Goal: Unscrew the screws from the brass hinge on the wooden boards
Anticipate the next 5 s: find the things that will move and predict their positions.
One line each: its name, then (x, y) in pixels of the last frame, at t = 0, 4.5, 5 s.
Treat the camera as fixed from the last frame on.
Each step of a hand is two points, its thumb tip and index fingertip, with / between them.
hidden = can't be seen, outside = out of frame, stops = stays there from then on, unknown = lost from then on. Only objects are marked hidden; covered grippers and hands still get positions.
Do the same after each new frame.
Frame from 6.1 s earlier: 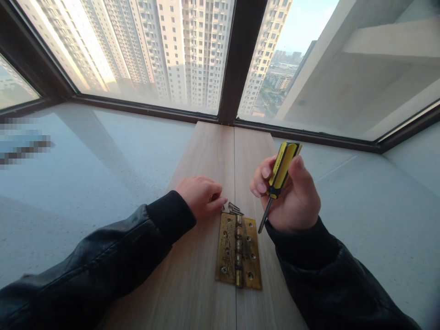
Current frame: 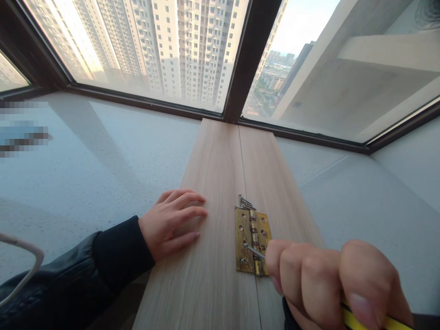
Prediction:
yellow and black screwdriver: (337, 310) hidden (324, 258)

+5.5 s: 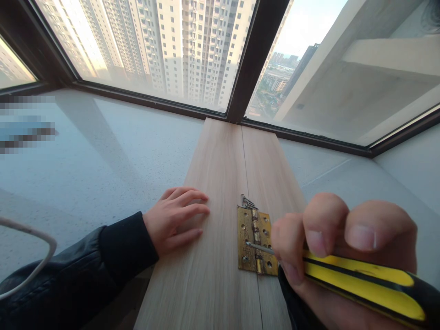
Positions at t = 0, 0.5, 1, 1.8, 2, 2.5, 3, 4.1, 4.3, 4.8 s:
yellow and black screwdriver: (337, 249) (341, 245) (385, 212) (356, 203) (353, 203) (349, 202) (351, 202) (363, 278) (362, 282) (339, 288)
small metal screw: (247, 243) (247, 243) hidden hidden hidden (274, 233) (244, 197) (240, 196) stops
left hand: (201, 230)/(209, 214) (214, 242)/(222, 222) (249, 247)/(245, 250) (247, 245)/(246, 250) (251, 237)/(246, 242) (258, 218)/(247, 224) (240, 189)/(230, 190) (197, 201)/(184, 213) stops

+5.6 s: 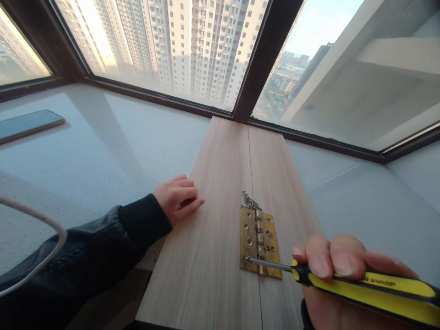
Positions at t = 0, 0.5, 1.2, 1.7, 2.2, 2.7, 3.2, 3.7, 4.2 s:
yellow and black screwdriver: (335, 282) (335, 309) (335, 304) (339, 296) (345, 288) (342, 289) (342, 279) (339, 304) (348, 274)
right hand: (421, 294)/(378, 267) outside unknown

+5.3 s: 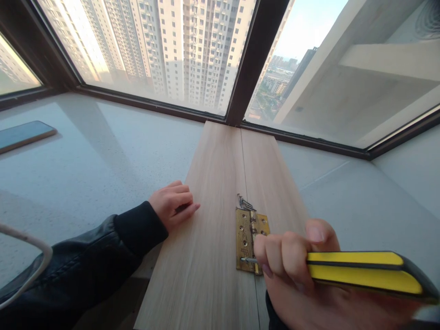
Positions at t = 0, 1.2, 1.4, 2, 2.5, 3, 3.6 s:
yellow and black screwdriver: (327, 269) (351, 273) (362, 275) (392, 269) (398, 258) (321, 233) (257, 188)
small metal screw: (243, 259) (244, 261) (245, 259) (249, 235) (251, 219) (237, 200) (237, 201)
left hand: (197, 203)/(184, 213) (220, 244)/(225, 234) (240, 268)/(252, 255) (251, 255)/(245, 255) (253, 216)/(228, 222) (240, 190)/(226, 191) (203, 245)/(207, 220)
right hand: (417, 275)/(318, 251) (401, 244)/(349, 269) (420, 242)/(365, 273) outside/(383, 268) outside/(385, 251) (322, 205)/(302, 205) (252, 185)/(253, 179)

